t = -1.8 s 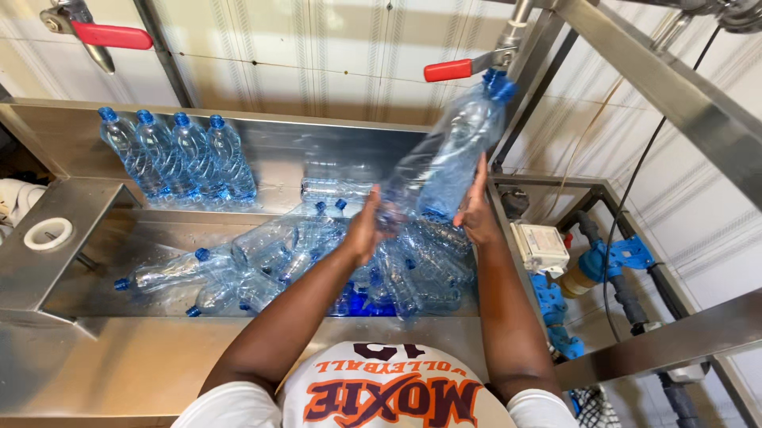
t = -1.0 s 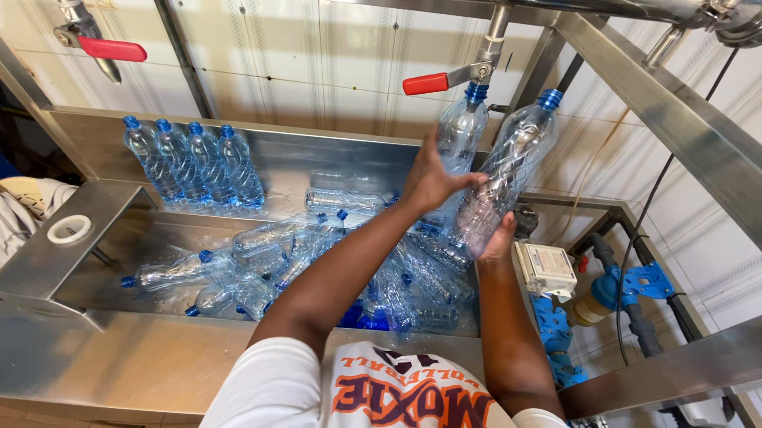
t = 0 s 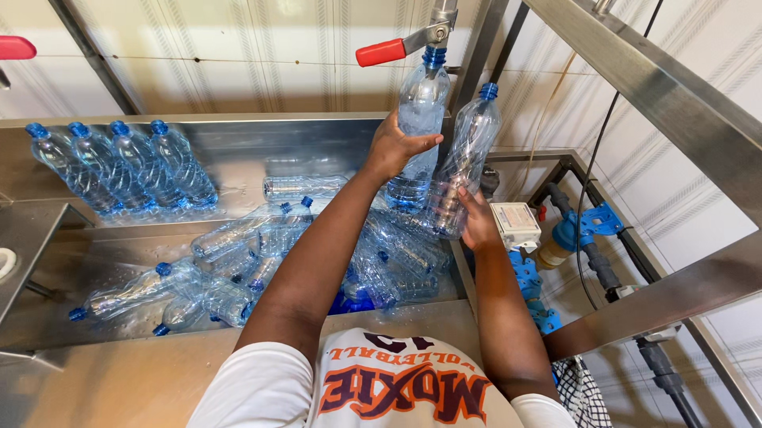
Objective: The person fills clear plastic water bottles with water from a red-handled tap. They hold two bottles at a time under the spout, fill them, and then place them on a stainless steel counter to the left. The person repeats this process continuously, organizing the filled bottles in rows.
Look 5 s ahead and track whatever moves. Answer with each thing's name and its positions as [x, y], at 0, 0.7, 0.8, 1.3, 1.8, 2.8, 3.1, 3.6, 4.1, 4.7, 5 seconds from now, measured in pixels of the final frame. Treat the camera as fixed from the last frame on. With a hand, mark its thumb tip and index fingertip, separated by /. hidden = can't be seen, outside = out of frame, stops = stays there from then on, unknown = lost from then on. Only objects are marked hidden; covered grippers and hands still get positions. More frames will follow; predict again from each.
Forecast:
clear blue plastic bottle: [418, 128] [417, 126] [417, 127] [416, 125] [411, 127] [342, 135] [238, 153] [217, 162] stops
clear blue plastic bottle: [464, 160] [467, 141] [467, 140] [465, 135] [469, 127] [440, 133] [438, 139] [460, 150] [461, 155] [432, 134] [418, 128]
clear blue plastic bottle: [310, 190] [310, 190] [310, 190] [310, 190] [310, 190] [310, 190] [310, 190] [310, 190] [312, 183] [319, 144] [430, 175]
left hand: [454, 139]/[424, 114] [454, 138]/[423, 112] [454, 138]/[422, 112] [451, 137]/[417, 111] [445, 137]/[409, 109] [369, 145]/[316, 108] [268, 149]/[216, 128] [238, 153]/[185, 149] [311, 184]/[316, 170] [323, 193]/[303, 151] [411, 237]/[407, 165]
right hand: [457, 186]/[454, 169] [446, 182]/[462, 159] [444, 182]/[464, 157] [438, 186]/[487, 146] [454, 175]/[497, 126] [417, 177]/[460, 132] [399, 184]/[441, 146] [430, 193]/[461, 156] [417, 204]/[447, 172] [392, 195]/[428, 159] [429, 217]/[417, 158]

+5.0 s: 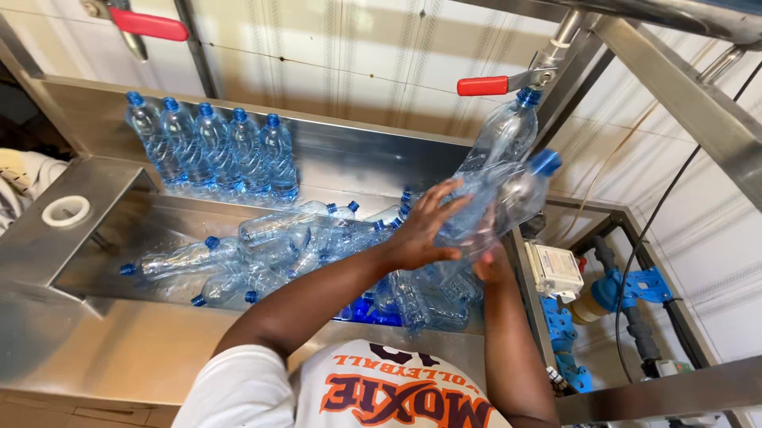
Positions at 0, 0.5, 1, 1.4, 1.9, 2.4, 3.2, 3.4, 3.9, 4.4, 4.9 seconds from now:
clear blue plastic bottle: [491, 160] [488, 165] [491, 164] [492, 165] [490, 161] [486, 163] [489, 162] [492, 161] [491, 158] [464, 161] [466, 153]
clear blue plastic bottle: [500, 208] [516, 216] [531, 195] [534, 187] [539, 181] [538, 172] [536, 177] [539, 177] [546, 173] [530, 162] [526, 168]
left hand: [470, 264]/[475, 194] [533, 182]/[468, 109] [523, 182]/[490, 163] [521, 179]/[491, 160] [529, 180]/[499, 156] [522, 177]/[491, 155] [518, 176]/[488, 156] [523, 176]/[493, 154] [524, 175]/[496, 150] [478, 193]/[454, 160] [482, 182]/[452, 138]
right hand: [488, 248]/[481, 188] [541, 228]/[495, 204] [501, 222]/[523, 199] [490, 226]/[533, 195] [485, 222]/[534, 191] [490, 216]/[535, 186] [492, 220]/[532, 189] [492, 218]/[533, 188] [504, 212]/[559, 177] [504, 207]/[553, 165] [497, 210]/[546, 170]

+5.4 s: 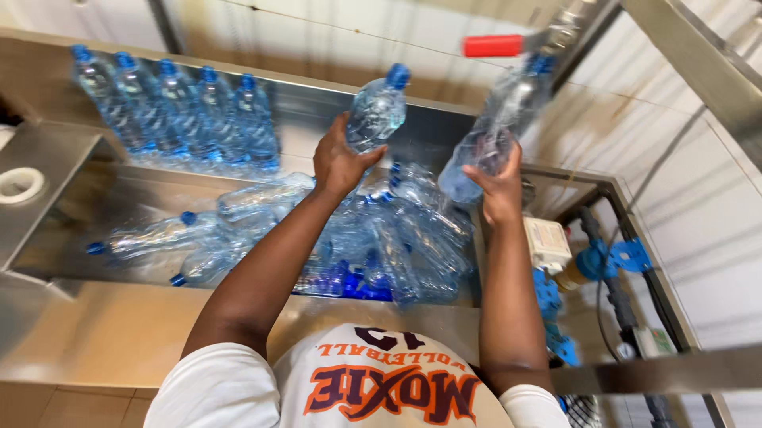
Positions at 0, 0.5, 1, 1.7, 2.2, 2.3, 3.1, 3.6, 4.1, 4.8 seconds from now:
clear blue plastic bottle: [371, 121] [128, 142] [115, 157] [120, 164] stops
clear blue plastic bottle: [498, 131] [507, 150] [493, 179] [491, 169] [505, 137] [503, 139] [502, 137] [512, 146] [507, 142] [502, 140]
clear blue plastic bottle: [233, 247] [233, 247] [233, 247] [233, 247] [230, 235] [220, 187] [534, 190] [531, 204] [528, 198] [523, 203]
clear blue plastic bottle: [148, 238] [148, 238] [148, 238] [148, 238] [148, 238] [148, 238] [148, 238] [147, 230] [357, 242] hidden
left hand: [394, 149]/[354, 114] [162, 145]/[94, 136] [143, 143]/[75, 149] [151, 165]/[61, 174] [247, 218]/[191, 231] [265, 196]/[202, 192] [335, 173]/[330, 152] [177, 232]/[170, 204] [369, 280]/[398, 277] [545, 167]/[502, 78]
right hand: [458, 167]/[506, 128] [478, 166]/[508, 149] [488, 166]/[514, 143] [476, 171]/[508, 139] [461, 178]/[499, 152] [455, 180]/[489, 160] [531, 243]/[491, 177] [532, 250]/[497, 202] [537, 250]/[488, 190] [539, 236]/[488, 180]

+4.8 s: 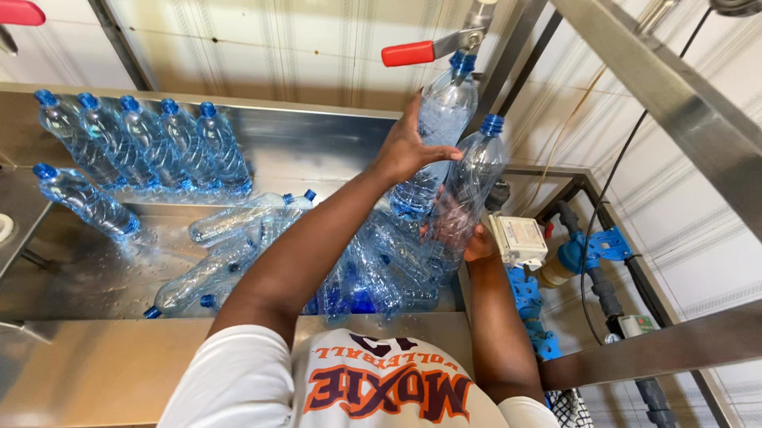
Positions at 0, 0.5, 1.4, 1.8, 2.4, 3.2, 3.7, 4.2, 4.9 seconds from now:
clear blue plastic bottle: [433, 137] [433, 132] [427, 124] [396, 120] [396, 121] [106, 205] [50, 221] [57, 215] [70, 217]
clear blue plastic bottle: [466, 196] [492, 142] [488, 130] [462, 128] [470, 135] [462, 152] [458, 193] [464, 185] [466, 185]
left hand: [474, 158]/[427, 79] [473, 142]/[426, 86] [461, 136]/[420, 89] [411, 152]/[379, 97] [409, 147]/[392, 90] [150, 199]/[73, 189] [67, 196]/outside [91, 191]/[5, 232] [90, 204]/[33, 229]
right hand: [483, 227]/[435, 178] [464, 185]/[495, 152] [461, 176]/[510, 135] [446, 178]/[487, 132] [449, 184]/[490, 144] [432, 174]/[481, 148] [441, 178]/[450, 163] [439, 186]/[465, 150] [443, 190]/[466, 156]

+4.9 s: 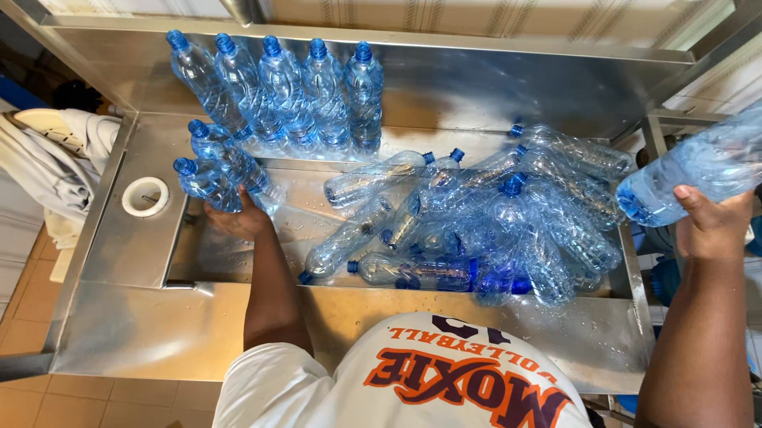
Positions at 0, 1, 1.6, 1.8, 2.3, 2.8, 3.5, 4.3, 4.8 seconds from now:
clear blue plastic bottle: [214, 187] [220, 192] [229, 199] stops
clear blue plastic bottle: [702, 170] [691, 171] [727, 155] outside outside outside [745, 96] [740, 104] [680, 88]
clear blue plastic bottle: [375, 178] [375, 178] [375, 178] [372, 171] [748, 166] outside [699, 184] outside outside
left hand: [230, 173]/[183, 199] [247, 177]/[175, 196] [402, 196]/[376, 148] [393, 182]/[380, 149] [685, 237]/[678, 149] outside outside/[748, 53] outside/[746, 47] [705, 122]/[672, 36]
right hand: [674, 179]/[731, 135] [671, 170]/outside [680, 181]/[741, 136] [660, 180]/[729, 143] [680, 233]/[682, 141] outside/[697, 151] [667, 169]/[686, 140] [712, 164]/outside [684, 158]/outside

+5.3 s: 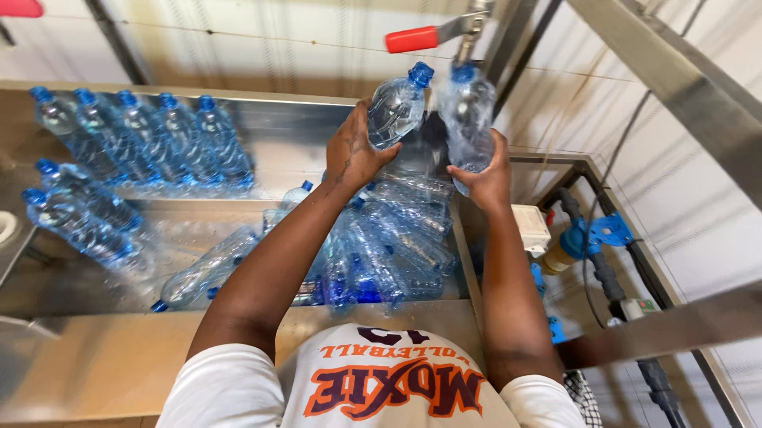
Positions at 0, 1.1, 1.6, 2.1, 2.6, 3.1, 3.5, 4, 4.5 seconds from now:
clear blue plastic bottle: [392, 117] [45, 254] [61, 263] stops
clear blue plastic bottle: [467, 125] [458, 177] [469, 167] [462, 127] [447, 94] [444, 128] stops
clear blue plastic bottle: [208, 269] [208, 269] [209, 266] [166, 212] [440, 155] [481, 167] [480, 152] [498, 133] [496, 132]
left hand: [408, 145]/[369, 90] [74, 225]/outside [215, 268]/[176, 255] [188, 231]/[155, 207] [439, 195]/[467, 194] [489, 126]/[416, 60] [477, 137]/[442, 106] [478, 131]/[441, 109] [482, 129]/[445, 109]
right hand: [442, 168]/[484, 126] [451, 171]/[458, 170] [450, 187]/[469, 162] [417, 189]/[433, 149] [443, 212]/[418, 163] [496, 193]/[442, 174] [492, 176]/[467, 158] [463, 186]/[493, 146] [454, 186]/[485, 145]

